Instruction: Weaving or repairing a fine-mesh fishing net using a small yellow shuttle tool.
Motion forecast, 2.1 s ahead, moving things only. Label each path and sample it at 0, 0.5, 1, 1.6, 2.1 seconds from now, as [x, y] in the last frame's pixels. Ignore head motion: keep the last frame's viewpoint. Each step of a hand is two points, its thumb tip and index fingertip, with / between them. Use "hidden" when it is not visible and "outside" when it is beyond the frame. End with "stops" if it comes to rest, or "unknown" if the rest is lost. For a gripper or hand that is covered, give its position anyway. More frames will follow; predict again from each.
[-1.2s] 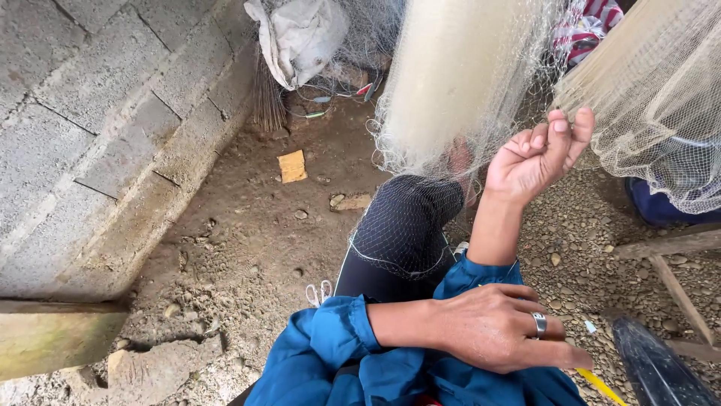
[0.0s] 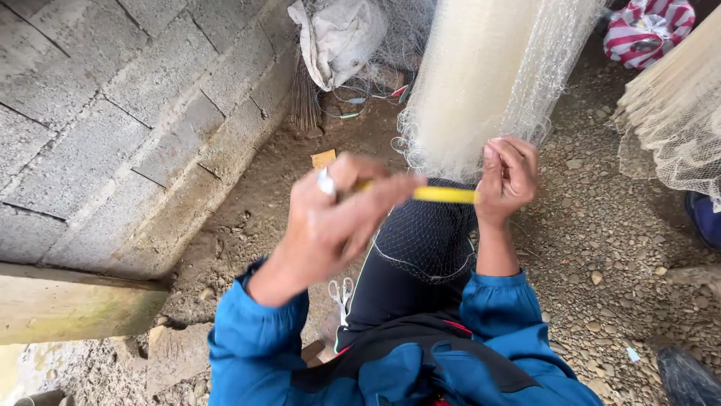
yellow netting shuttle: [426, 193] [300, 347] [437, 103] [532, 178] hidden
white fine-mesh fishing net: [490, 90] [487, 88] [506, 77] [505, 77] [488, 98]
left hand: [393, 194]/[417, 178] [289, 313]/[306, 317] [465, 99]/[450, 116] [560, 201]/[549, 197] [608, 385]/[658, 382]
right hand: [492, 148]/[493, 143] [476, 144]/[477, 138] [481, 151]/[479, 144] [486, 160]/[493, 151] [489, 158]/[490, 154]

